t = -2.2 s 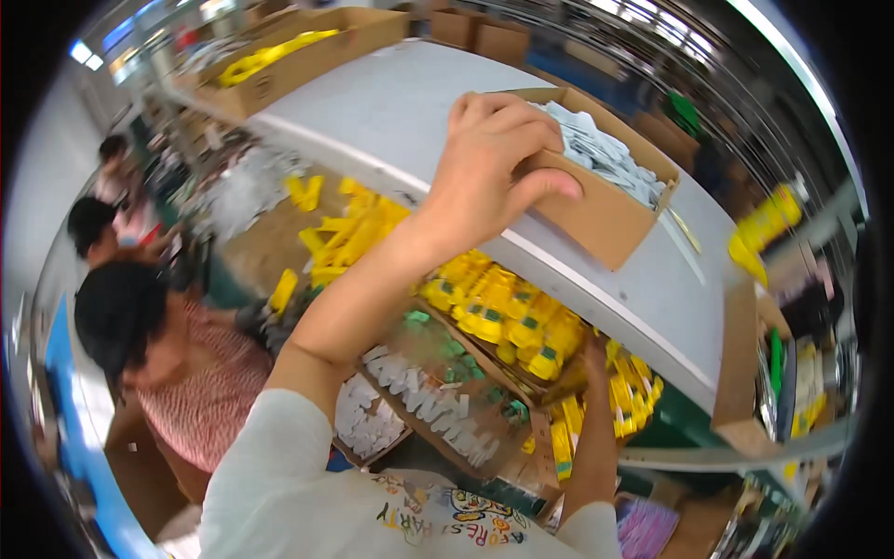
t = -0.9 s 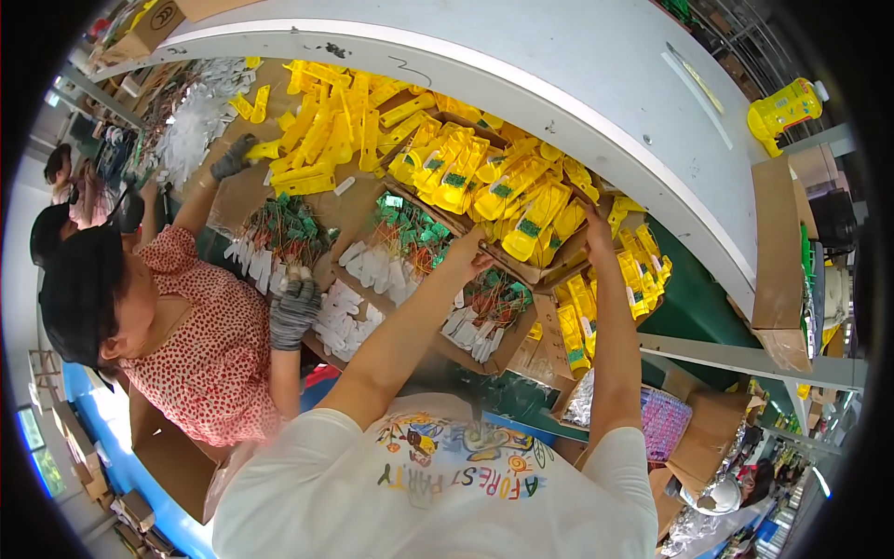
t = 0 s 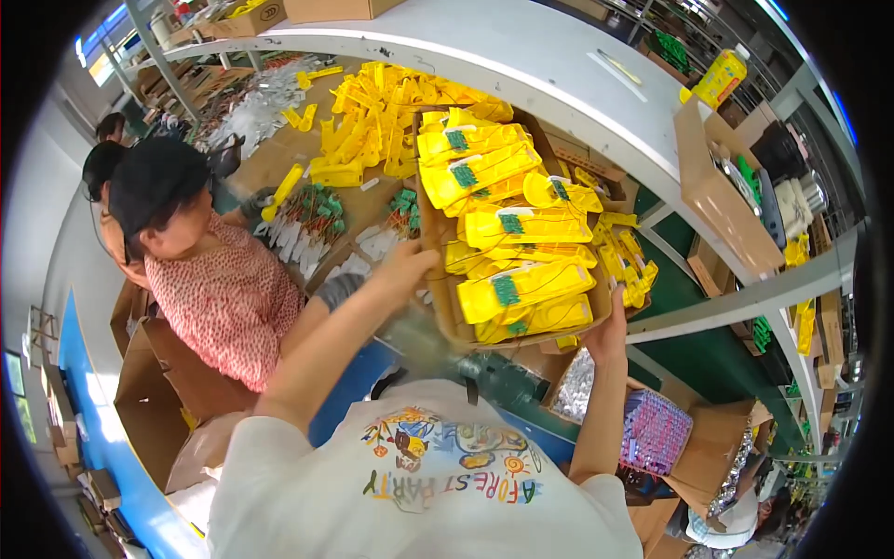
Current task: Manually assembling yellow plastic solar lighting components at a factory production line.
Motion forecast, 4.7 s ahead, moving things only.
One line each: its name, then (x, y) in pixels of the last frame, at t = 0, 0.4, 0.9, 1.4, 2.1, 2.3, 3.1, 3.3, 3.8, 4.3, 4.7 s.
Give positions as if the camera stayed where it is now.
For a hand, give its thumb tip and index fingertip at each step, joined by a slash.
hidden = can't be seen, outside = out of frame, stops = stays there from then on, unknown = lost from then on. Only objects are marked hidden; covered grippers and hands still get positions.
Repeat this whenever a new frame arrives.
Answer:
cardboard box full of yellow assemblies: (510, 231) (473, 293) (476, 277) (501, 123) hidden hidden (439, 29) stops
long shallow cardboard tray: (584, 157) (584, 157) (584, 157) (584, 157) (584, 157) (584, 157) (527, 194) (515, 202) (456, 181) (472, 184) (467, 188)
left hand: (438, 255)/(446, 251) (367, 326)/(382, 307) (296, 286)/(336, 259) (390, 48)/(427, 63) (407, 233)/(415, 226) (426, 289)/(432, 285) (490, 188)/(490, 185) (480, 182)/(484, 168) (341, 186)/(338, 189) (421, 149)/(416, 135) (408, 157)/(394, 140)
right hand: (622, 286)/(595, 271) (632, 252)/(596, 221) (699, 255)/(656, 169) (659, 89)/(639, 53) outside (594, 103)/(586, 98) (485, 185)/(487, 176) (525, 195)/(526, 183) (403, 193)/(407, 185) (428, 194)/(433, 190) (440, 220)/(446, 201)

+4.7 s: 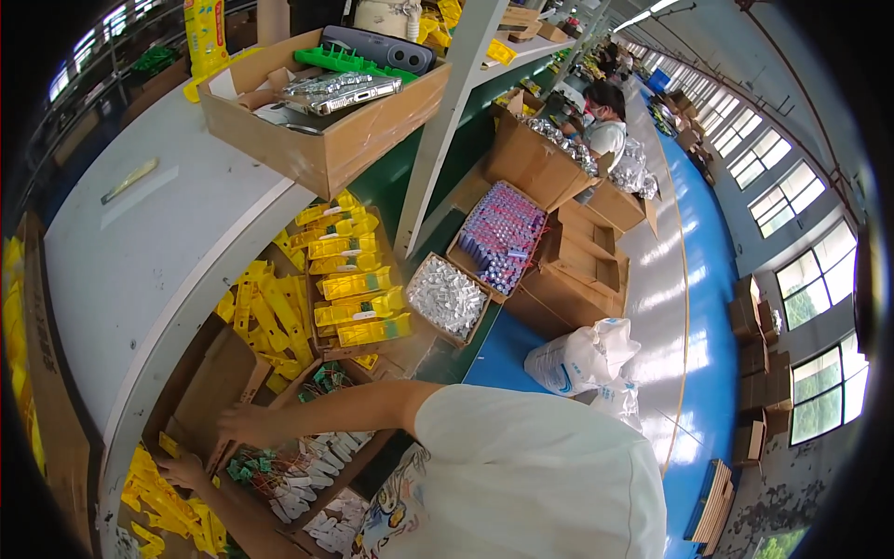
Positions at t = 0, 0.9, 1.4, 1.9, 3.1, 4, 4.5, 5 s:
long shallow cardboard tray: (210, 398) (202, 415) stops
yellow plastic housing: hidden hidden hidden hidden (334, 545) (333, 497) (352, 483) (344, 502)
left hand: (173, 450)/(155, 460) (345, 439)/(333, 432) (348, 491)/(338, 484) (313, 529)/(308, 525) outside/(303, 551) (340, 507)/(330, 489) (345, 493)/(354, 470) (336, 510)/(339, 487)
right hand: (246, 444)/(226, 435) (723, 403)/(707, 464) (657, 442)/(664, 476) (344, 451)/(341, 454) (364, 472)/(361, 471) (351, 492)/(351, 493) (337, 450)/(346, 451) (267, 441)/(265, 421)

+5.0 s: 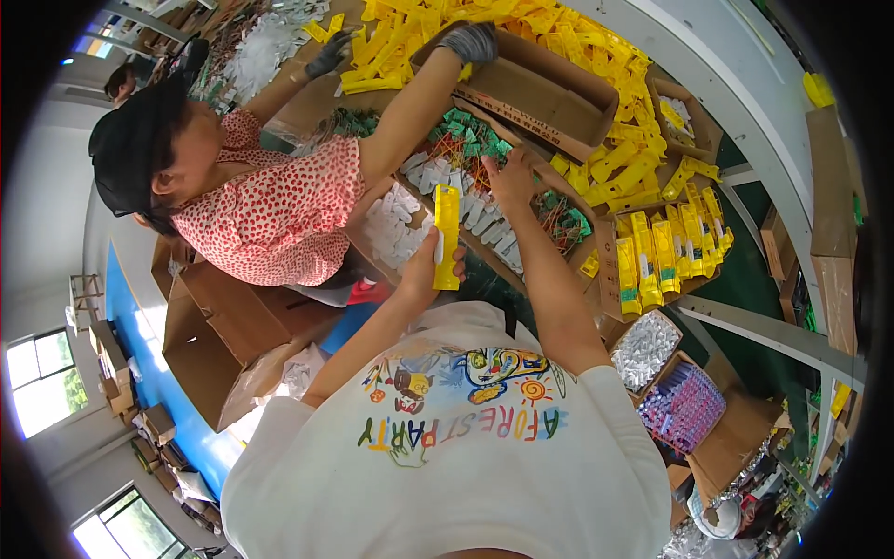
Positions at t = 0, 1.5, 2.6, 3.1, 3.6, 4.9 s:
yellow plastic housing: (446, 238) (487, 169) (462, 170) (534, 200) (536, 201) (537, 211)
small white plastic insert: (437, 246) (485, 212) (470, 212) (505, 224) (507, 224) hidden
green circuit board with wired white piece: hidden (537, 227) (524, 217) (521, 235) (518, 238) (520, 247)
left hand: (436, 228)/(462, 233) (532, 229)/(514, 189) (516, 221)/(490, 185) (499, 203)/(540, 197) (505, 211)/(531, 189) (520, 240)/(541, 217)
right hand: (493, 156)/(513, 155) (547, 223)/(542, 232) (530, 227)/(528, 234) (531, 241)/(541, 254) (531, 244)/(536, 256) (522, 259)/(521, 244)

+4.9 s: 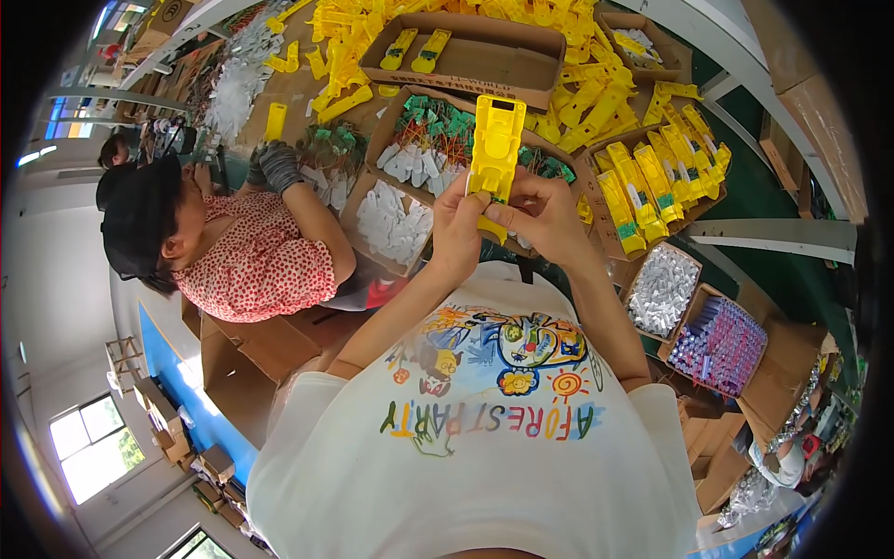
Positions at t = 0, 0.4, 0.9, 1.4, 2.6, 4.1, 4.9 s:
yellow plastic housing: (494, 162) (506, 161) (516, 156) (533, 161) (474, 153) (531, 58) (472, 57)
small white plastic insert: hidden hidden (490, 172) (502, 188) (455, 169) (523, 70) hidden
green circuit board with wired white piece: (487, 201) (498, 202) (507, 191) (518, 197) (477, 187) hidden (466, 60)
left hand: (484, 194)/(502, 167) (490, 196)/(506, 172) (501, 189)/(510, 153) (515, 207)/(522, 157) (478, 174)/(485, 162) (461, 167)/(442, 143) (509, 193)/(519, 187)
right hand: (491, 212)/(489, 199) (492, 208)/(488, 185) (514, 189)/(504, 181) (513, 195)/(508, 182) (609, 161)/(569, 135) (529, 34)/(531, 41) (571, 137)/(582, 138)

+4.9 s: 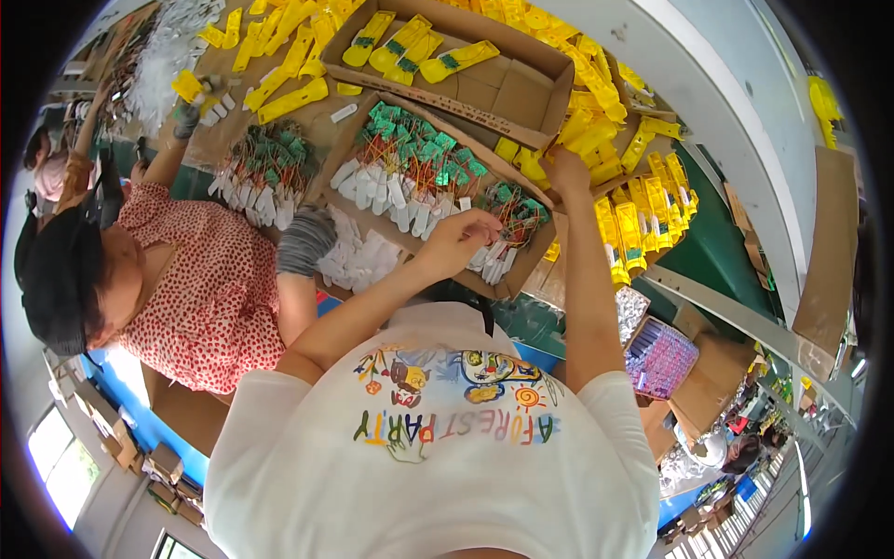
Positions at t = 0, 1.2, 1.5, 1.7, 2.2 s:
yellow plastic housing: hidden (352, 296) (378, 251) (402, 245) (392, 254)
small white plastic insert: hidden hidden (389, 268) (412, 266) (385, 267)
left hand: (482, 233)/(493, 227) (348, 293)/(362, 285) (363, 256)/(385, 246) (390, 249)/(412, 240) (371, 250)/(404, 241)
right hand: (545, 160)/(555, 160) (373, 238)/(373, 236) (392, 268)/(391, 266) (411, 267)/(416, 267) (468, 168)/(475, 159)

